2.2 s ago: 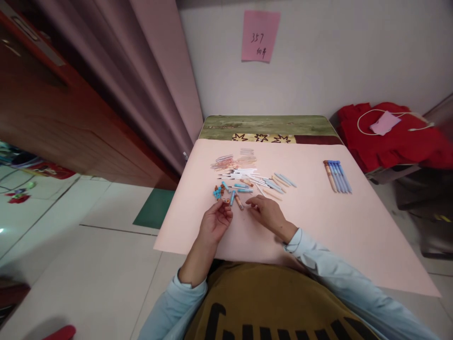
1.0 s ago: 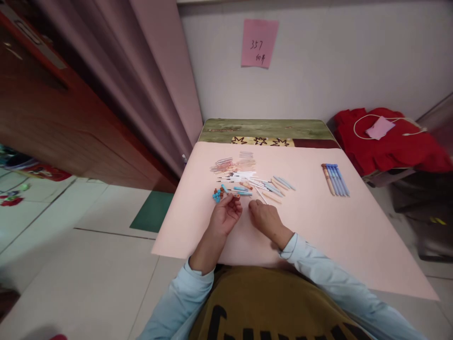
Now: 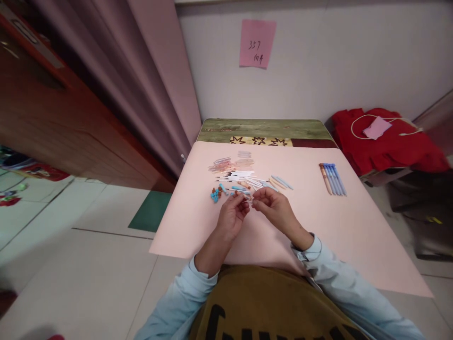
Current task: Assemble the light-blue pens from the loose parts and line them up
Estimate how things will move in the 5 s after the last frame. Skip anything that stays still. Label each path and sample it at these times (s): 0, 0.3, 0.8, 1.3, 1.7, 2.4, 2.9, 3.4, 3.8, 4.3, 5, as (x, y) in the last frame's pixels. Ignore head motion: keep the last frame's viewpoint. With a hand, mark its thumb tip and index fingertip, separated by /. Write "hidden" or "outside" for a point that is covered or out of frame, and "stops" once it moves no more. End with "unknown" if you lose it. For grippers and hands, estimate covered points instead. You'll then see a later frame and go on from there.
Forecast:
peach pen front section: (244, 197) (246, 200) (248, 205) (236, 198) (231, 198) (233, 197) (235, 198) (233, 196) (237, 192) (240, 198) (249, 200)
small metal spring: (251, 198) (251, 202) (251, 204) hidden hidden hidden hidden hidden (249, 189) (244, 197) (251, 200)
left hand: (245, 195)/(241, 195) (247, 197)/(243, 197) (248, 204)/(247, 205) (236, 199)/(236, 198) (228, 197)/(229, 197) (231, 197)/(233, 198) (233, 197)/(234, 197) (231, 196)/(232, 196) (235, 192)/(235, 193) (239, 194)/(239, 196) (249, 199)/(247, 198)
right hand: (253, 202)/(255, 198) (252, 203)/(256, 199) (252, 205)/(255, 206) (273, 202)/(272, 205) (259, 206)/(259, 207) (262, 202)/(261, 202) (259, 204)/(259, 204) (251, 196)/(250, 197) (252, 192)/(251, 193) (246, 199)/(248, 199) (255, 204)/(254, 205)

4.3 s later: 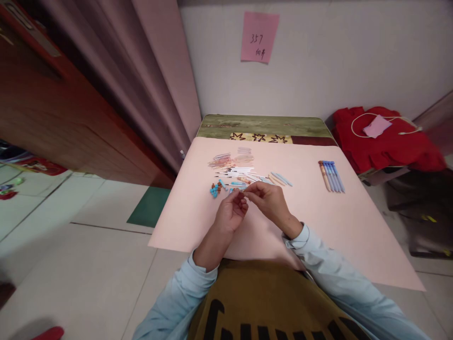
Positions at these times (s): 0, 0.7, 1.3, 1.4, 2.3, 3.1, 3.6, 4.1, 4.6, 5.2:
peach pen front section: (239, 193) (248, 195) (257, 212) (243, 203) (243, 194) (243, 198) (235, 192) stops
white ink refill: hidden hidden hidden hidden hidden (256, 194) (248, 192) stops
left hand: (239, 189)/(238, 191) (248, 194)/(247, 193) (253, 210)/(254, 207) (241, 203)/(242, 200) (242, 196)/(243, 192) (244, 197)/(246, 195) (234, 194)/(236, 188) (231, 192)/(233, 187) (230, 193)/(232, 187) (233, 193)/(235, 188)
right hand: (246, 194)/(247, 194) (254, 199)/(253, 200) (263, 219)/(266, 216) (268, 218)/(270, 216) (274, 211)/(275, 211) (266, 203)/(266, 205) (274, 192)/(273, 192) (279, 194)/(277, 192) (274, 199)/(272, 196) (270, 201)/(269, 199)

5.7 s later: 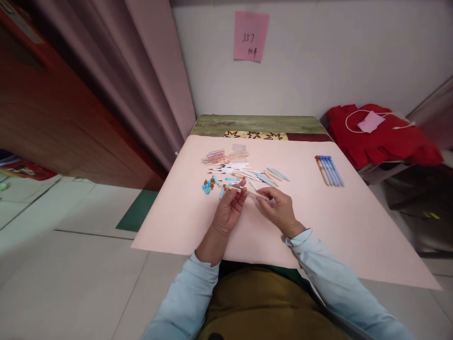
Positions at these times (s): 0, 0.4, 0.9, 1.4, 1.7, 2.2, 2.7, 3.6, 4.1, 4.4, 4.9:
peach pen front section: (234, 188) (233, 188) (232, 190) (234, 192) (236, 192) (231, 192) (234, 193) (238, 193) (236, 192) (238, 192) (248, 182)
peach pen barrel: (259, 195) (266, 188) (258, 199) (255, 201) (254, 201) (250, 201) (252, 203) (247, 208) (249, 205) (248, 207) (258, 193)
left hand: (236, 189)/(237, 186) (235, 190)/(237, 186) (236, 190)/(237, 187) (238, 191)/(239, 189) (238, 191)/(240, 190) (236, 190)/(235, 190) (239, 192)/(239, 193) (242, 198)/(248, 200) (242, 197)/(245, 198) (245, 199)/(248, 201) (250, 200)/(249, 195)
right hand: (261, 198)/(259, 194) (267, 192)/(267, 189) (261, 202)/(260, 198) (256, 201)/(258, 201) (254, 201)/(257, 202) (251, 206)/(256, 201) (249, 208)/(256, 205) (250, 210)/(246, 221) (246, 213)/(251, 215) (251, 212)/(249, 219) (264, 197)/(262, 198)

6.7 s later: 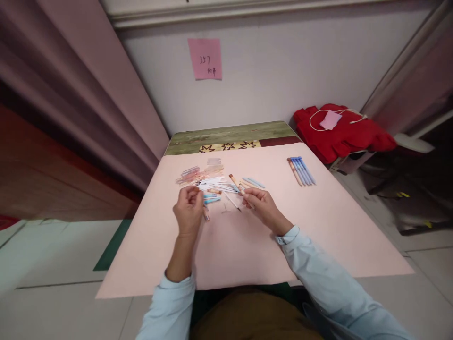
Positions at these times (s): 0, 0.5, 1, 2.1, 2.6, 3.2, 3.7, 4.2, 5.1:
peach pen front section: (234, 180) (230, 190) (228, 194) (234, 182) (232, 187) (285, 156) (289, 165) (288, 163) (291, 168)
peach pen barrel: (242, 192) (240, 199) (239, 203) (242, 195) (240, 199) (289, 167) (293, 172) (291, 170) (296, 181)
brown pen cap: (198, 191) (222, 184) (221, 186) (228, 172) (228, 179) (282, 149) (287, 159) (285, 158) (287, 162)
left hand: (203, 193)/(198, 190) (221, 182)/(215, 182) (219, 183)/(216, 184) (235, 183)/(223, 175) (227, 174)/(226, 173) (203, 216)/(192, 202) (205, 213)/(202, 203) (206, 214)/(206, 206) (181, 219)/(177, 213)
right hand: (244, 195)/(241, 196) (241, 200)/(239, 202) (240, 204)/(240, 206) (244, 199)/(243, 198) (241, 201)/(240, 201) (292, 172)/(292, 172) (295, 174)/(296, 175) (294, 173)/(296, 174) (266, 189)/(268, 191)

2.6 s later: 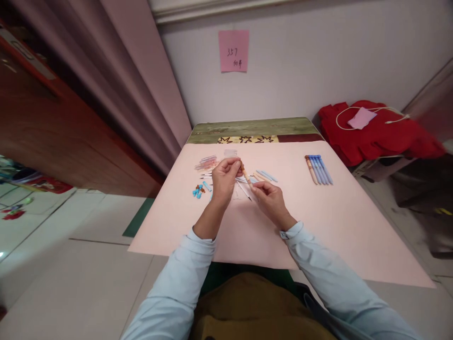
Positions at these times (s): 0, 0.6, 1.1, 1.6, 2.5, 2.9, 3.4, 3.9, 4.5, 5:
peach pen front section: (245, 175) (301, 152) (305, 162) (304, 160) (307, 164) stops
peach pen barrel: (251, 186) (304, 163) (307, 168) (306, 167) (311, 178) stops
brown pen cap: (241, 167) (299, 145) (303, 156) (302, 155) (304, 158) stops
peach pen front section: (218, 198) (218, 198) (218, 198) (218, 198) (218, 198) (218, 198) (223, 196) (200, 198) (198, 198) (221, 190)
left hand: (242, 162)/(240, 161) (216, 198)/(207, 184) (218, 196)/(216, 186) (219, 197)/(219, 189) (197, 198)/(194, 192) (192, 201)/(194, 195) (206, 197)/(207, 195) (199, 197)/(202, 198) (193, 196)/(199, 198) (219, 190)/(222, 190)
right hand: (252, 189)/(251, 189) (306, 167)/(307, 168) (309, 170)/(310, 172) (309, 170)/(310, 171) (277, 182)/(279, 184) (241, 197)/(243, 196) (226, 199)/(230, 199) (226, 198)/(226, 198) (222, 194)/(226, 194) (242, 184)/(244, 186)

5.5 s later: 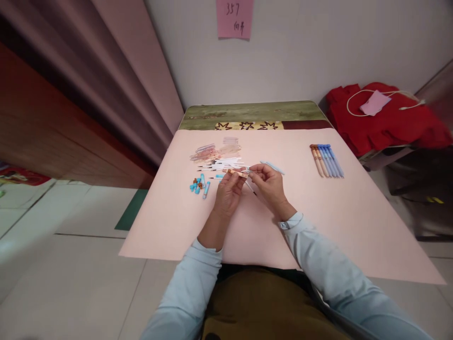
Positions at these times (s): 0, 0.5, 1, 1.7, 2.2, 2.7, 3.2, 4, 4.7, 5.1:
small metal spring: (248, 171) (245, 171) (248, 172) (252, 174) (252, 175) (249, 175) (249, 172) (252, 173) (243, 179) hidden
right hand: (250, 174)/(250, 171) (249, 174)/(247, 172) (250, 177)/(246, 171) (256, 173)/(256, 174) (257, 173)/(256, 175) (252, 175)/(252, 176) (252, 175)/(251, 173) (253, 174)/(255, 177) (246, 180)/(250, 183) (257, 172)/(259, 170)

